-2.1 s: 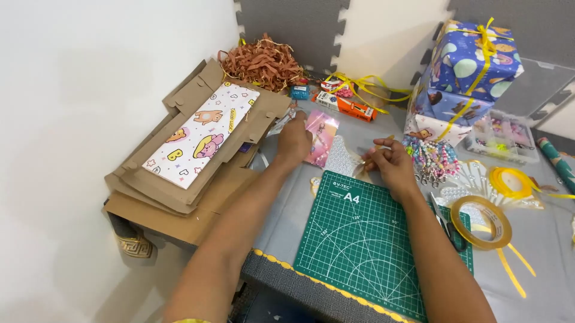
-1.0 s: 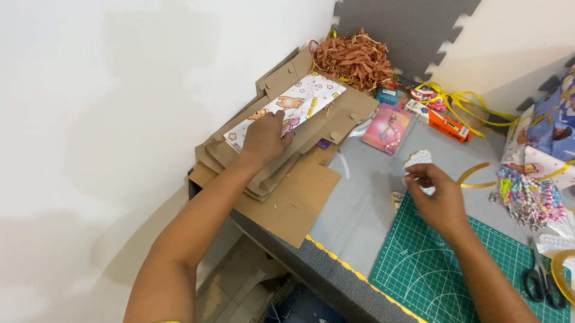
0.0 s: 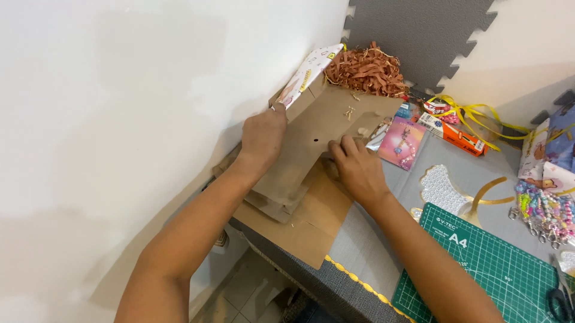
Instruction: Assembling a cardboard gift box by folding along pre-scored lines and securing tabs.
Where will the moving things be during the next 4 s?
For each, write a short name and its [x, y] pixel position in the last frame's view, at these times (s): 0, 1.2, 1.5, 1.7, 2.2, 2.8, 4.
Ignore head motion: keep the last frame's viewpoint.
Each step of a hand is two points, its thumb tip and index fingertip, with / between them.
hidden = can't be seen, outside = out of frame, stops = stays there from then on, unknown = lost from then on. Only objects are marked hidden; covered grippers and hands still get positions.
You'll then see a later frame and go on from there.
brown cardboard box blank: [307, 148] [357, 184] [410, 227] [433, 238] [416, 237] [419, 239] [479, 251]
folded white bear-print wrapping paper: [296, 87] [288, 111] [289, 136] [293, 140] stops
small tan paper shreds: [349, 113] [349, 113] [349, 113] [349, 113] [447, 189] hidden hidden
left hand: [273, 127]/[275, 114] [276, 134]/[284, 109] [283, 156]/[289, 134] [308, 166]/[298, 145] [436, 184]/[433, 166] [405, 160]/[411, 164] outside/[457, 294]
right hand: [335, 152]/[334, 148] [390, 192]/[393, 182] [453, 238]/[446, 214] [474, 250]/[473, 226] [452, 254]/[456, 230] [457, 250]/[456, 233] [533, 287]/[536, 269]

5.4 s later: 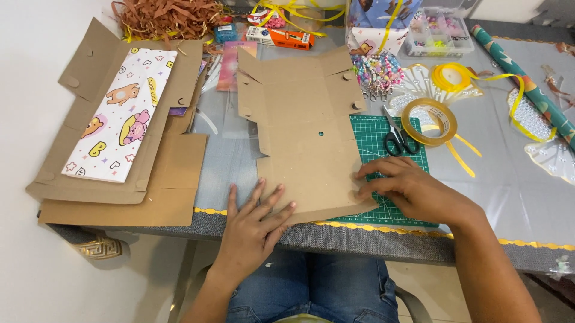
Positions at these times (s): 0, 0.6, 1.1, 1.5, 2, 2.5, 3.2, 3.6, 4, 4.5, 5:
brown cardboard box blank: [305, 135] [302, 132] [300, 131] [301, 132] [299, 130] [300, 135] [290, 142] [285, 139] [289, 137] stops
left hand: [288, 225]/[297, 206] [287, 213]/[286, 211] [302, 215]/[310, 206] [282, 249]/[288, 212] [305, 223]/[300, 201] [284, 228]/[291, 221] [276, 182]/[289, 178] [295, 182]/[291, 179] [319, 183]/[319, 184] [317, 199]/[332, 193] [309, 217]/[329, 190]
right hand: [387, 191]/[359, 199] [356, 202]/[353, 199] [342, 203]/[324, 201] [358, 223]/[328, 208] [314, 216]/[305, 195] [299, 233]/[295, 193] [370, 203]/[362, 196] [361, 209]/[362, 204] [375, 202]/[383, 194] [365, 217]/[346, 193] [365, 218]/[355, 195]

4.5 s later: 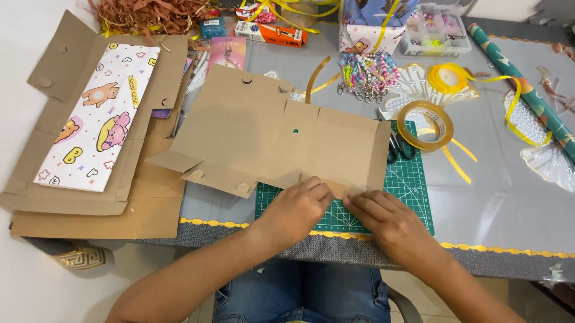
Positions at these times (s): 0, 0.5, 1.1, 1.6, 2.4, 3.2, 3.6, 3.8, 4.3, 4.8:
brown cardboard box blank: [283, 137] [283, 140] [283, 141] [285, 135] [284, 129] [302, 132] [305, 133] [306, 132] [350, 130] [352, 130]
left hand: [314, 206]/[329, 199] [305, 224]/[326, 196] [241, 176]/[243, 170] [258, 157]/[265, 151] [267, 172]/[260, 154] [242, 188]/[236, 160] [242, 177]/[238, 155] [253, 172]/[245, 153] [295, 174]/[294, 174] [301, 186]/[295, 182]
right hand: [364, 224]/[344, 201] [364, 227]/[353, 203] [339, 214]/[347, 201] [305, 195]/[293, 194] [294, 185]/[291, 176] [300, 182]/[308, 178] [304, 177]/[300, 171] [307, 178]/[301, 168] [327, 188]/[336, 179] [324, 181]/[324, 173]

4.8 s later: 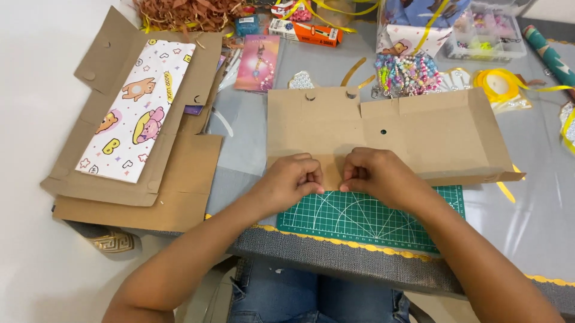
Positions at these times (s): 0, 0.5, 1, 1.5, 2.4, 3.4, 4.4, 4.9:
brown cardboard box blank: [382, 137] [383, 139] [385, 139] [383, 142] [339, 186] [315, 182] [320, 186] [320, 190]
left hand: [323, 192]/[317, 187] [321, 188]/[317, 187] [274, 191]/[271, 189] [279, 201]/[266, 190] [245, 206]/[248, 207] [296, 260]/[295, 269] [358, 290]/[360, 288] [296, 294]/[312, 258]
right hand: [348, 189]/[348, 181] [328, 192]/[335, 188] [333, 191]/[336, 189] [317, 208]/[321, 165] [366, 260]/[347, 242] [454, 158]/[415, 144] [302, 156]/[296, 123] [300, 135]/[299, 99]

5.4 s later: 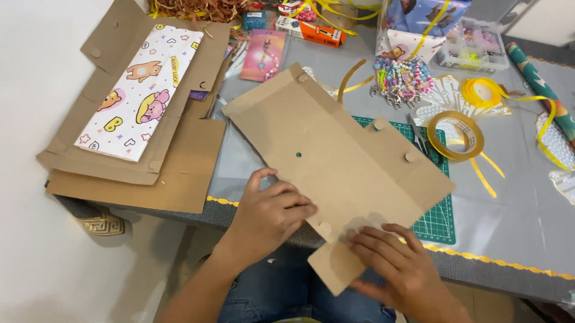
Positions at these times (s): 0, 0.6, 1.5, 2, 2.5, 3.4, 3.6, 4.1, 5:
brown cardboard box blank: [331, 166] [315, 136] [311, 135] [311, 133] [312, 135] [336, 148] stops
left hand: [302, 211]/[315, 210] [341, 170]/[347, 161] [328, 213]/[343, 187] [303, 200]/[320, 179] [294, 199]/[304, 175] [301, 200]/[300, 184] [297, 190]/[299, 189] [305, 187]/[308, 187] [296, 214]/[302, 194]
right hand: [345, 281]/[348, 246] [388, 200]/[413, 171] [394, 212]/[372, 203] [362, 209]/[345, 195] [356, 211]/[347, 199] [401, 206]/[386, 196] [384, 208]/[374, 193] [352, 208]/[323, 196] [338, 211]/[322, 197]

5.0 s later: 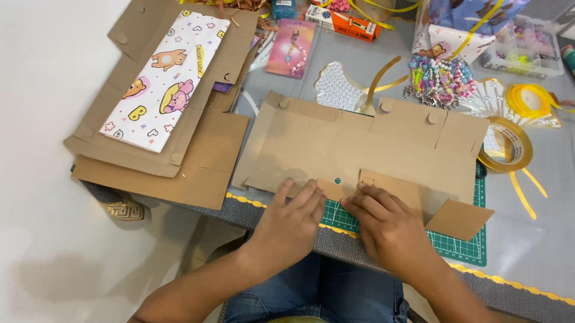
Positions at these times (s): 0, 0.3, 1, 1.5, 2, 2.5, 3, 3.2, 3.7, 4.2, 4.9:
brown cardboard box blank: [364, 157] [366, 160] [362, 157] [345, 146] [346, 146] [354, 147] [353, 150] [359, 149] [358, 149] [309, 146] [329, 120]
left hand: [316, 218]/[323, 198] [284, 208]/[279, 179] [289, 185]/[293, 176] [258, 211]/[271, 185] [251, 219]/[262, 186] [220, 206]/[240, 174] [249, 205]/[253, 203] [255, 203]/[263, 203] [252, 191]/[260, 189] [293, 247]/[288, 250] [334, 214]/[345, 214]
right hand: [359, 218]/[343, 203] [351, 220]/[344, 205] [312, 208]/[296, 186] [313, 209]/[300, 191] [318, 213]/[298, 189] [316, 207]/[304, 193] [307, 198]/[307, 200] [319, 196]/[320, 205] [325, 196]/[317, 194] [344, 192]/[334, 203] [352, 203]/[364, 199]

